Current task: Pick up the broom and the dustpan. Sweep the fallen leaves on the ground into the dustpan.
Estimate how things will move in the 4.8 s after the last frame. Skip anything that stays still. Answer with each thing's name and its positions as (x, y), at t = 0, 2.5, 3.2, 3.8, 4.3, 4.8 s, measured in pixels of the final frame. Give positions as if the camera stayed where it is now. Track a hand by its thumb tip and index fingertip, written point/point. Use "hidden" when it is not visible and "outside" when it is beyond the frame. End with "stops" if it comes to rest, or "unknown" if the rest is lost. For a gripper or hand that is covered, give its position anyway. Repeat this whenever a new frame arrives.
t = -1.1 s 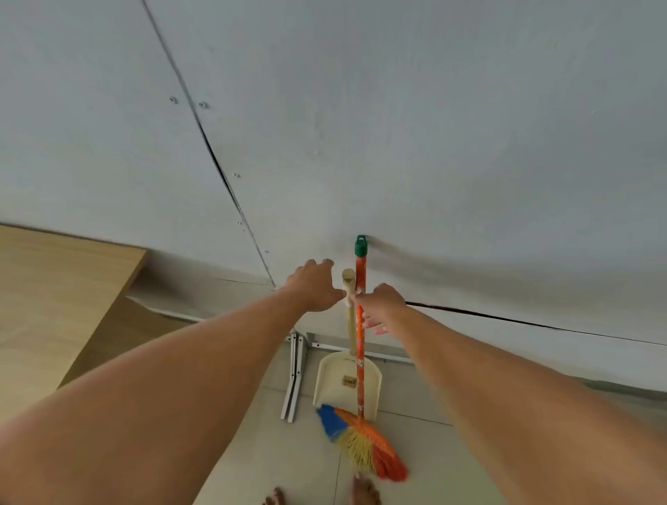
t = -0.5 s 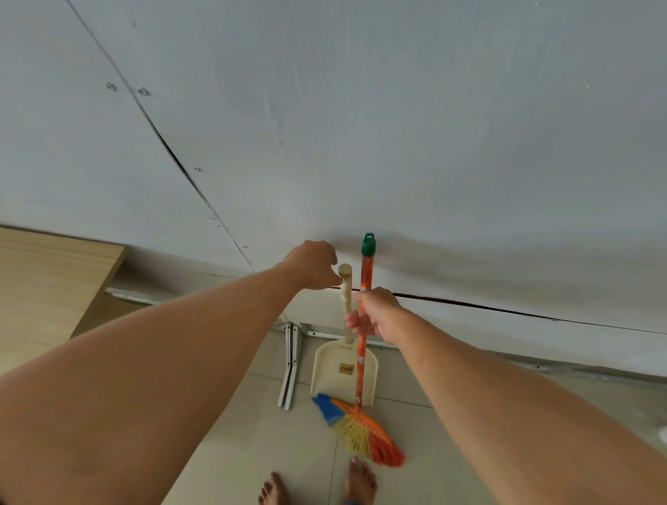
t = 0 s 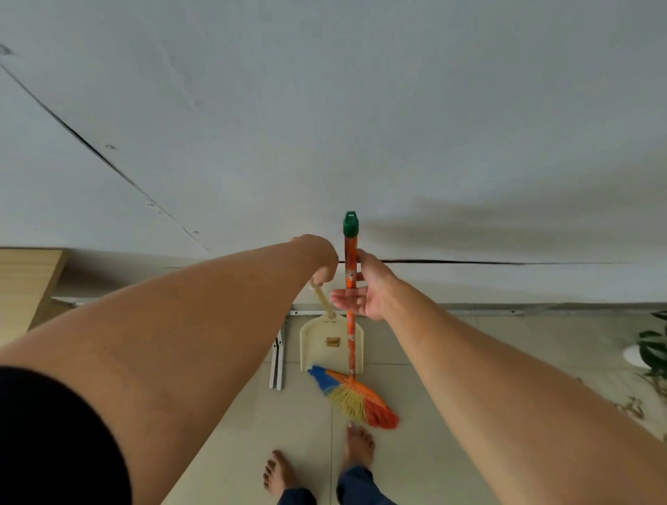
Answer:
orange broom with multicolored bristles: (351, 335) outside outside outside outside outside
cream long-handled dustpan: (331, 338) outside outside outside outside outside
left hand: (316, 276)/(313, 270) outside unknown
right hand: (342, 255)/(341, 283) outside outside outside outside outside

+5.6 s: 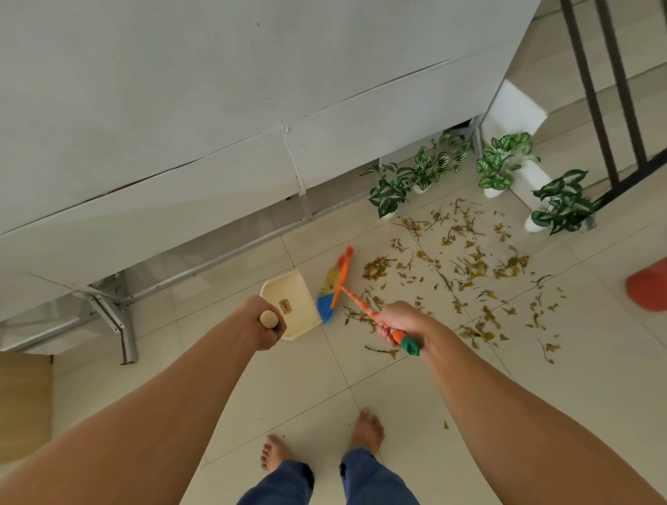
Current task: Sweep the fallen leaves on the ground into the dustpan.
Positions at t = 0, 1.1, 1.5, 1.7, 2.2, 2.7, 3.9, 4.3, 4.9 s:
orange broom with multicolored bristles: (353, 298) (344, 398) (368, 397) (336, 363) (391, 318) (404, 272) (373, 223) (385, 232) (399, 206)
cream long-handled dustpan: (287, 305) (242, 387) (249, 372) (250, 362) (290, 308) (323, 275) hidden hidden hidden
dry fallen leaves: (459, 269) (420, 337) (414, 337) (422, 326) (459, 277) (495, 252) (444, 211) (433, 207) (453, 213)
left hand: (278, 319)/(275, 312) (231, 375)/(234, 368) (233, 369)/(237, 359) (235, 360)/(239, 348) (276, 304)/(277, 296) (307, 273)/(308, 267) unknown
right hand: (378, 321)/(373, 324) (382, 443)/(385, 448) (394, 440)/(385, 453) (365, 400)/(364, 409) (416, 339)/(417, 341) (426, 292)/(413, 286) (401, 252)/(400, 259) (409, 254)/(405, 257) (427, 230)/(421, 236)

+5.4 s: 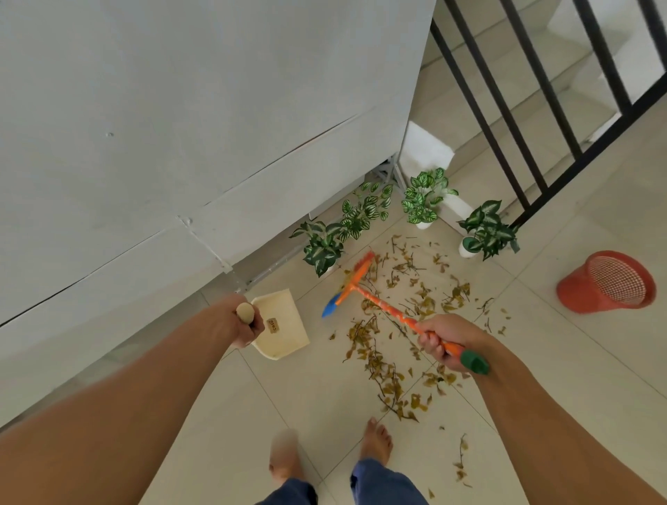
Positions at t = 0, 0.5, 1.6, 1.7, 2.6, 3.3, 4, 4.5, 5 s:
orange broom with multicolored bristles: (372, 298) (369, 286) (384, 285) (380, 286) (405, 319) (362, 356) (386, 283) (419, 261) (429, 243)
cream long-handled dustpan: (276, 325) (300, 321) (319, 320) (318, 321) (315, 330) (273, 372) (324, 317) (355, 292) (359, 288)
dry fallen leaves: (406, 318) (412, 322) (424, 324) (420, 326) (427, 339) (407, 352) (421, 334) (442, 308) (445, 299)
left hand: (260, 317)/(255, 313) (278, 317)/(275, 310) (298, 312)/(295, 304) (290, 323)/(288, 316) (293, 319)/(290, 318) (260, 352)/(258, 348) (297, 310)/(296, 303) (329, 287)/(325, 284) (332, 281)/(329, 279)
right hand: (416, 328)/(408, 330) (411, 309)/(404, 311) (422, 309)/(414, 310) (416, 308)/(408, 308) (438, 346)/(434, 347) (392, 391)/(385, 397) (417, 315)/(410, 315) (447, 291)/(437, 289) (451, 268)/(447, 268)

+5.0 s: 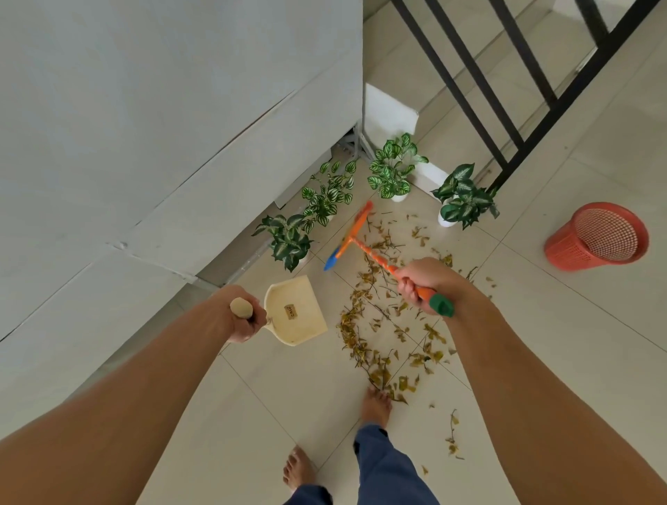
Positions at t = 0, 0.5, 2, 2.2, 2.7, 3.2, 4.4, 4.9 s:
orange broom with multicolored bristles: (366, 250) (379, 258) (413, 258) (414, 268) (412, 314) (377, 372) (381, 475) outside
cream long-handled dustpan: (293, 311) (293, 307) (312, 311) (310, 317) (295, 342) (249, 391) hidden hidden
dry fallen leaves: (388, 312) (390, 313) (401, 322) (400, 326) (389, 353) (356, 402) (413, 466) (460, 503)
left hand: (259, 310)/(258, 306) (263, 309)/(260, 304) (274, 311)/(273, 306) (274, 317)/(272, 311) (259, 337)/(260, 332) (224, 417)/(232, 407) unknown
right hand: (394, 276)/(388, 276) (411, 278)/(408, 282) (429, 270)/(427, 273) (435, 290)/(432, 292) (431, 335)/(420, 326) (402, 408)/(393, 400) outside outside

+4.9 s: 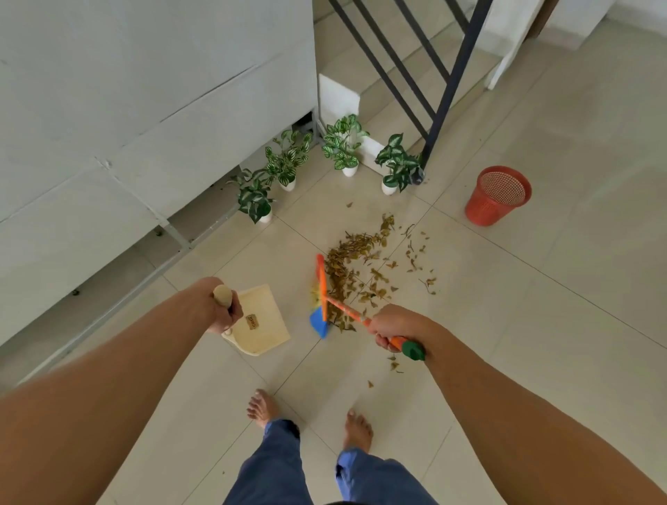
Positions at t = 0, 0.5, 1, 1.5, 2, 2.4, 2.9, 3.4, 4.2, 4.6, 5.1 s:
orange broom with multicolored bristles: (341, 306) (356, 321) (313, 249) (297, 212) (309, 181) (320, 160) (354, 159) (380, 161) (428, 170) (411, 195) (415, 215)
cream long-handled dustpan: hidden (279, 319) (255, 266) (215, 216) (225, 198) (253, 178) (282, 161) (300, 157) (317, 167) (313, 174) (302, 186)
dry fallen leaves: (359, 267) (371, 268) (344, 241) (307, 213) (317, 219) (328, 202) (344, 188) (355, 186) (363, 193) (363, 201) (352, 213)
right hand: (370, 329)/(369, 341) (398, 343)/(398, 346) (348, 270)/(349, 276) (318, 227)/(314, 231) (320, 194)/(316, 196) (336, 180)/(332, 180) (372, 176)/(366, 176) (395, 176)/(389, 172) (441, 194)/(439, 198) (422, 218)/(423, 222) (405, 243)/(402, 248)

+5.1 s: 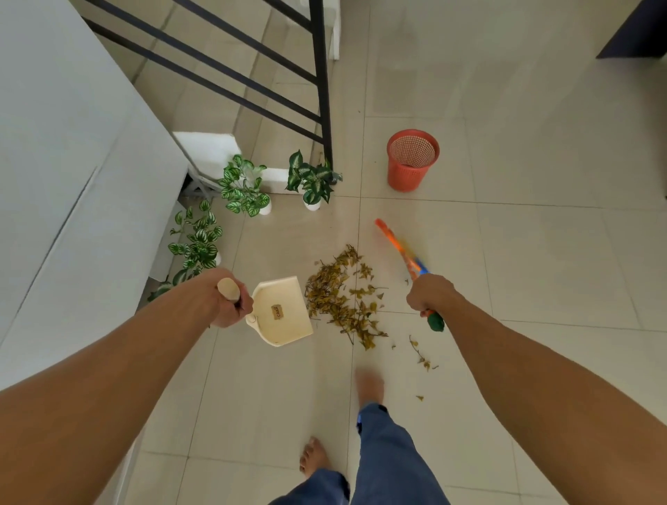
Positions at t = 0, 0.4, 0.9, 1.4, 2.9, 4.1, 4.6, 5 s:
orange broom with multicolored bristles: (410, 262) (409, 301) (382, 337) (428, 394) (389, 381) (431, 316) (450, 254) (418, 236)
cream long-handled dustpan: (279, 311) (268, 335) (263, 357) (273, 371) (276, 363) hidden (350, 298) hidden
dry fallen leaves: (344, 296) (336, 314) (333, 327) (336, 332) (332, 334) (355, 298) (381, 274) (363, 254)
left hand: (244, 297)/(244, 289) (232, 314)/(234, 309) (231, 336)/(232, 329) (246, 348)/(246, 344) (254, 336)/(255, 334) unknown
right hand: (423, 300)/(419, 303) (436, 345)/(433, 344) (412, 387)/(411, 386) (437, 434)/(438, 435) (404, 421)/(399, 413) (468, 352)/(471, 356) (470, 278)/(467, 280) (451, 250)/(448, 251)

